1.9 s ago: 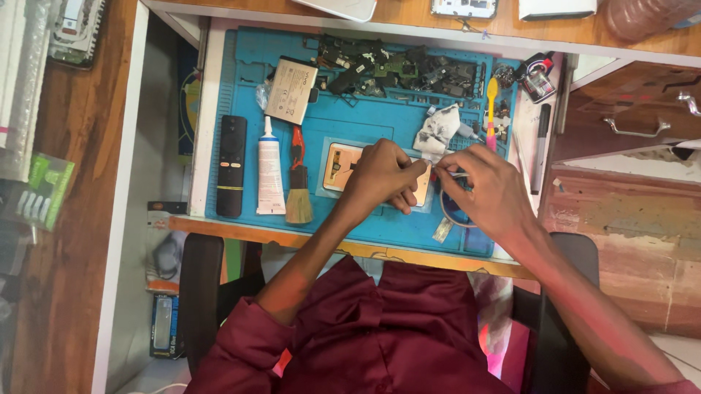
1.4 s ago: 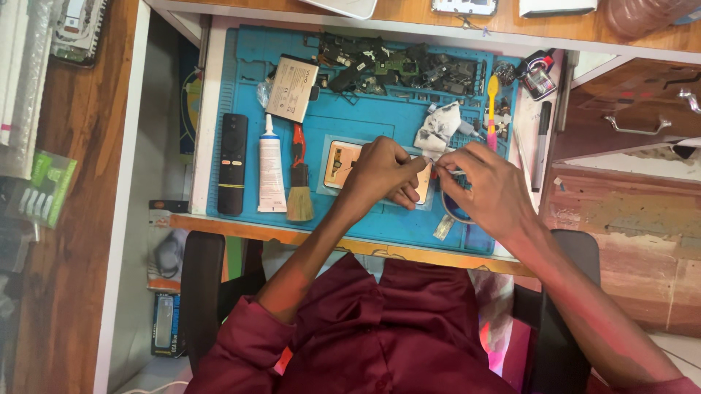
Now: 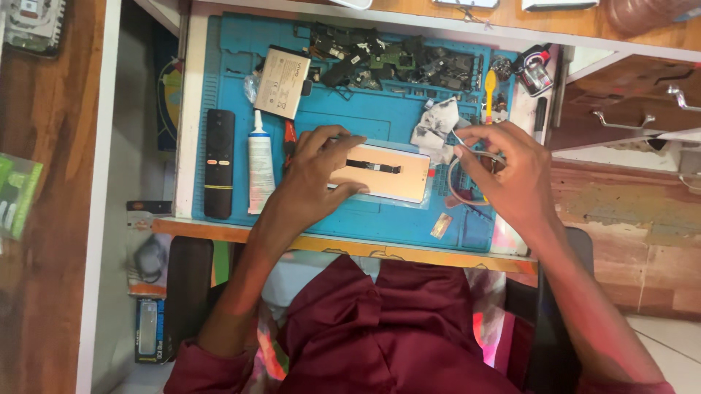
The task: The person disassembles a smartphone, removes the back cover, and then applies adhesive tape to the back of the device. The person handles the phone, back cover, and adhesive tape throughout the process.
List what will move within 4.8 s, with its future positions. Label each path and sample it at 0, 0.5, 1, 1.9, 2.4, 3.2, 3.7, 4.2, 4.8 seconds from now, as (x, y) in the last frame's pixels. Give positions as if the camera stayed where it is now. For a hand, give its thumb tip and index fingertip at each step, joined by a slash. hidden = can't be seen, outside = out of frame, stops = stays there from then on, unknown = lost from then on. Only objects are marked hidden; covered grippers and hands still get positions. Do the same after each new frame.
thin adhesive tape roll: (472, 178) (433, 217) (401, 222) (399, 220) (401, 215) (391, 184) stops
left hand: (365, 191)/(361, 141) (357, 211)/(368, 193) (358, 210)/(356, 204) (359, 208)/(360, 208) (358, 207)/(359, 207) (336, 159)/(334, 164) (345, 176)/(342, 165) (344, 175)/(344, 161) (344, 174)/(346, 159)
right hand: (459, 153)/(462, 132) (412, 227)/(404, 204) (383, 225)/(375, 210) (379, 217)/(376, 202) (384, 210)/(381, 178) (380, 168)/(375, 153) (374, 162)/(371, 148) stops

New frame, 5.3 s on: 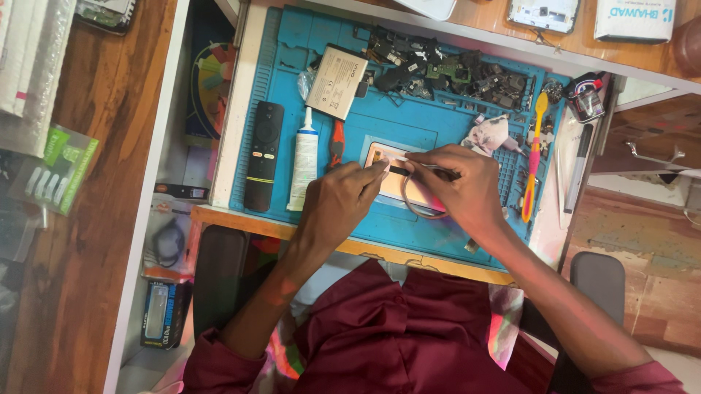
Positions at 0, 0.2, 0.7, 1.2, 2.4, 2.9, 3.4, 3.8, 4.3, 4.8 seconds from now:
thin adhesive tape roll: (426, 194) (426, 194) (427, 193) (429, 197) (451, 194) (453, 193) (482, 203) (493, 208) (491, 207) (503, 211)
left hand: (383, 176)/(385, 162) (382, 177)/(385, 163) (385, 180)/(386, 152) (385, 177)/(386, 150) (383, 177)/(385, 149) (397, 188)/(407, 161) (396, 184)/(407, 160) (390, 182)/(407, 158) (409, 190)/(409, 160) (431, 205)/(433, 170)
right hand: (413, 168)/(413, 155) (412, 168)/(413, 154) (412, 168)/(412, 156) (417, 175)/(417, 157) (434, 187)/(422, 171) (433, 189)/(423, 171) (461, 197)/(448, 176) (475, 200)/(455, 179) (466, 197)/(454, 179) (481, 205)/(472, 183)

